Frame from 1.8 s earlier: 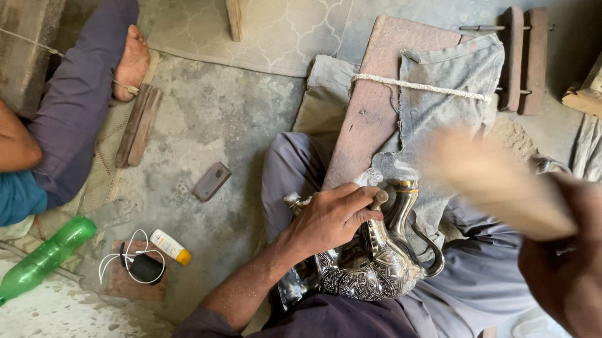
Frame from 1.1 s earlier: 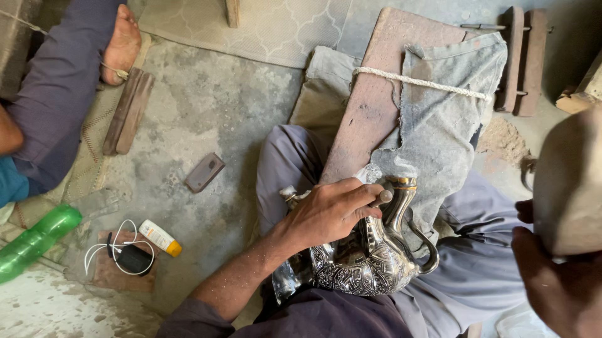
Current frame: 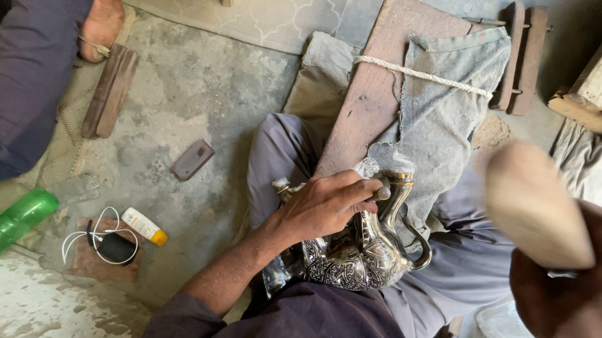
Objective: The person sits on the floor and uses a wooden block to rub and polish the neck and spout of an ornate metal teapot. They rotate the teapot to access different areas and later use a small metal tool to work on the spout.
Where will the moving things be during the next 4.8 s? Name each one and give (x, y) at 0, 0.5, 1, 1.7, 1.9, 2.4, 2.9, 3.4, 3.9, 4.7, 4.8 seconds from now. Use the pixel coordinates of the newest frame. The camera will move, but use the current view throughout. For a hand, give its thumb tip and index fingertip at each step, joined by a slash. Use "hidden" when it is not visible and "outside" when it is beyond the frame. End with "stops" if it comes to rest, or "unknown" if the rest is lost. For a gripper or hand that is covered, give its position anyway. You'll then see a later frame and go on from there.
wooden block mallet: (541, 208) (481, 221) (508, 202) (477, 223) (480, 229) (507, 219) (454, 181) (506, 209) (510, 248) (477, 267) (524, 282)
small metal chisel: (378, 195) (376, 192) (379, 188) (402, 199) (407, 201) (374, 195) (391, 189) (390, 218) (399, 227) (410, 239) (404, 234)
left hand: (374, 215)/(380, 176) (374, 213)/(382, 178) (381, 206)/(381, 181) (390, 210)/(408, 191) (387, 214)/(405, 194) (385, 212)/(379, 189) (385, 205)/(386, 185) (390, 241)/(393, 215) (388, 242)/(406, 217) (384, 232)/(419, 236) (388, 241)/(410, 227)
right hand: (548, 249)/(539, 204) (531, 257)/(534, 221) (525, 260)/(537, 228) (507, 262)/(524, 237) (504, 268)/(523, 245) (496, 248)/(531, 230) (515, 224)/(513, 171) (514, 242)/(542, 207) (525, 273)/(544, 246) (500, 297)/(519, 271) (506, 291)/(536, 271)

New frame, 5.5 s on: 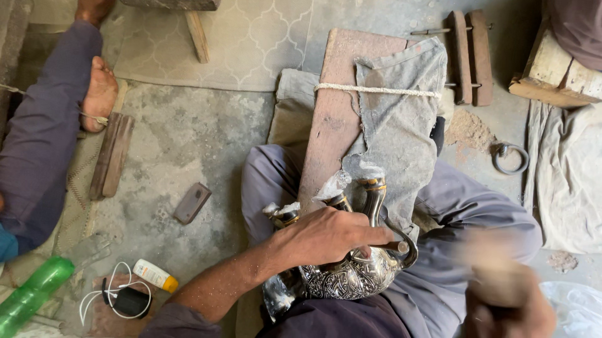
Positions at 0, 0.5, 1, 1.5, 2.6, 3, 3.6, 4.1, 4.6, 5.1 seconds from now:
wooden block mallet: (494, 270) (534, 255) (445, 267) (444, 255) (476, 235) (540, 243) (507, 240) (471, 227) (489, 216) (525, 221)
small metal chisel: (391, 246) (384, 234) (385, 250) (379, 246) (359, 218) (376, 230) (374, 231) (354, 209) (371, 220) (375, 223)
left hand: (356, 237)/(395, 237) (364, 241)/(385, 228) (360, 240)/(393, 246) (364, 243)/(389, 243) (363, 233)/(365, 212) (365, 241)/(380, 220) (362, 238)/(380, 220) (363, 227)/(361, 207) (364, 234)/(372, 215) (361, 230)/(376, 215)
right hand: (468, 283)/(489, 264) (477, 274)/(488, 260) (470, 293)/(481, 267) (479, 286)/(488, 256) (503, 261)/(512, 227) (476, 254)/(497, 226) (491, 263)/(497, 225) (502, 246)/(508, 219) (486, 242)/(488, 203) (481, 242)/(490, 212)

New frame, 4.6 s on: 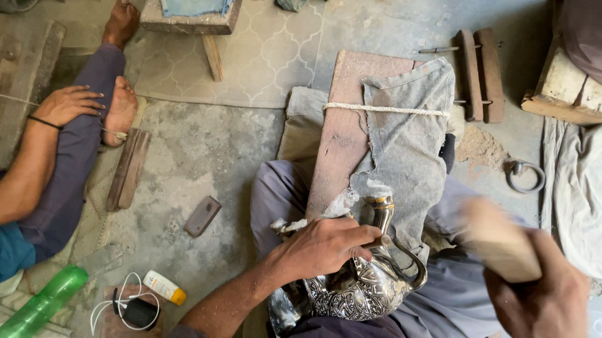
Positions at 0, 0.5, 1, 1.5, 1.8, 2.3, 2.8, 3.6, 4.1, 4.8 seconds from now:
wooden block mallet: (501, 242) (538, 249) (489, 257) (450, 255) (470, 228) (395, 222) (401, 224) (366, 277) (368, 285) (408, 240)
small metal chisel: (378, 242) (383, 245) (385, 249) (381, 241) (350, 227) (354, 237) (324, 245) hidden hidden hidden
left hand: (371, 257)/(379, 237) (368, 252)/(384, 237) (369, 252)/(389, 243) (374, 252)/(383, 242) (363, 241)/(353, 232) (364, 245)/(354, 236) (346, 249)/(335, 247) (350, 264)/(348, 256) (355, 266)/(355, 256) (357, 256)/(351, 248)
right hand: (498, 269)/(499, 229) (493, 269)/(501, 238) (493, 282)/(499, 248) (491, 297)/(493, 262) (485, 282)/(502, 225) (473, 247)/(451, 190) (488, 251)/(457, 194) (422, 265)/(407, 228) (424, 257)/(418, 229) (493, 267)/(470, 213)

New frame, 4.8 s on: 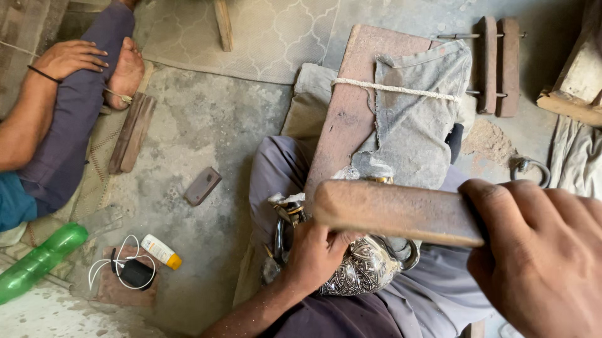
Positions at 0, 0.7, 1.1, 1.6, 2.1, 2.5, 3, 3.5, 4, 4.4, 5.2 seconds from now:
wooden block mallet: (403, 213) (397, 199) (389, 199) (468, 198) (460, 199) (436, 196) (402, 215) (484, 154) (443, 203) (439, 198) (346, 219)
small metal chisel: hidden (336, 220) (331, 227) (317, 205) (346, 213) (340, 217) (355, 208) (371, 199) (362, 214) (334, 215) hidden
left hand: (351, 230)/(346, 223) (352, 226)/(341, 220) (353, 228)/(346, 218) (335, 213)/(325, 199) (360, 226)/(351, 211) (356, 227)/(345, 214) (363, 247)/(349, 221) (372, 218)/(369, 198) (365, 223)/(363, 208) (349, 228)/(340, 216) (341, 241)/(334, 229)
right hand: (485, 245)/(469, 189) (477, 220)/(452, 163) (471, 219)/(445, 162) (513, 221)/(511, 182) (506, 224)/(502, 183) (486, 222)/(477, 173) (457, 217)/(437, 164) (489, 201)/(479, 172) (497, 214)/(485, 178) (489, 217)/(479, 174) (407, 216)/(381, 174)

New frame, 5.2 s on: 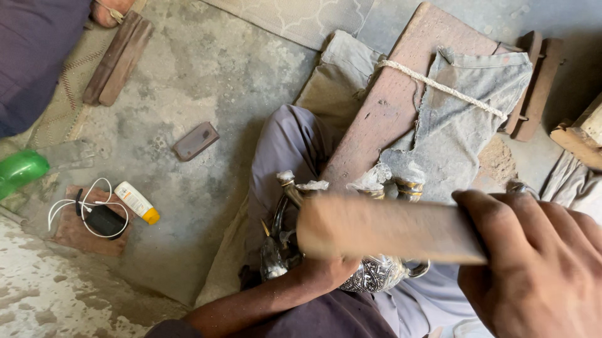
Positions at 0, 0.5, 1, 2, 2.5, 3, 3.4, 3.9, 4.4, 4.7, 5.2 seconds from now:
wooden block mallet: (397, 230) (404, 258) (446, 225) (461, 227) (538, 194) (538, 219) (462, 221) (446, 235) (482, 242) (516, 220) (505, 240)
small metal chisel: hidden hidden hidden hidden (399, 211) (385, 206) (382, 220) (382, 222) (381, 224) stops
left hand: (366, 242)/(361, 229) (365, 237)/(363, 229) (376, 229)/(368, 217) (376, 235)/(373, 219) (402, 232)/(396, 212) (394, 228)/(386, 207) (394, 236)/(393, 207) (380, 238)/(374, 221) (392, 243)/(390, 214) (394, 242)/(390, 217) (391, 242)/(388, 220)
right hand: (469, 243)/(456, 194) (491, 275)/(481, 223) (520, 266)/(527, 205) (514, 267)/(501, 199) (534, 243)/(526, 207) (536, 260)/(560, 223) (535, 251)/(546, 205) (511, 257)/(507, 212) (563, 293)/(558, 233) (519, 251)/(558, 207) (528, 274)/(530, 228)

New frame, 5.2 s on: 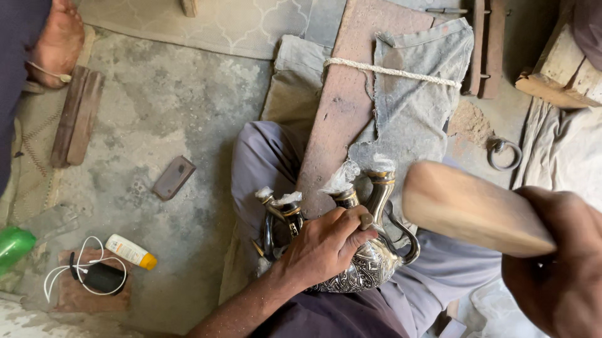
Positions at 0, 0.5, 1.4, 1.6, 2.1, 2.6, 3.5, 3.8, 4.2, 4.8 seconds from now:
wooden block mallet: (480, 210) (441, 225) (525, 181) (526, 182) (485, 170) (416, 194) (460, 188) (447, 158) (528, 94) (414, 195)
small metal chisel: (365, 222) (365, 219) (365, 213) (368, 212) (349, 218) (354, 219) (380, 206) (352, 208) (354, 218) hidden
left hand: (374, 237)/(366, 216) (366, 234)/(362, 208) (372, 228)/(365, 208) (373, 229)/(366, 207) (364, 232)/(354, 220) (364, 233)/(357, 222) (377, 218)/(379, 200) (364, 224)/(352, 210) (367, 231)/(359, 213) (363, 230)/(357, 213)
right hand: (510, 240)/(499, 194) (499, 248)/(492, 198) (514, 237)/(494, 192) (496, 234)/(494, 192) (468, 225)/(478, 177) (486, 210)/(467, 168) (506, 201)/(504, 173) (514, 178)/(505, 132) (470, 188)/(472, 148) (500, 190)/(466, 147)

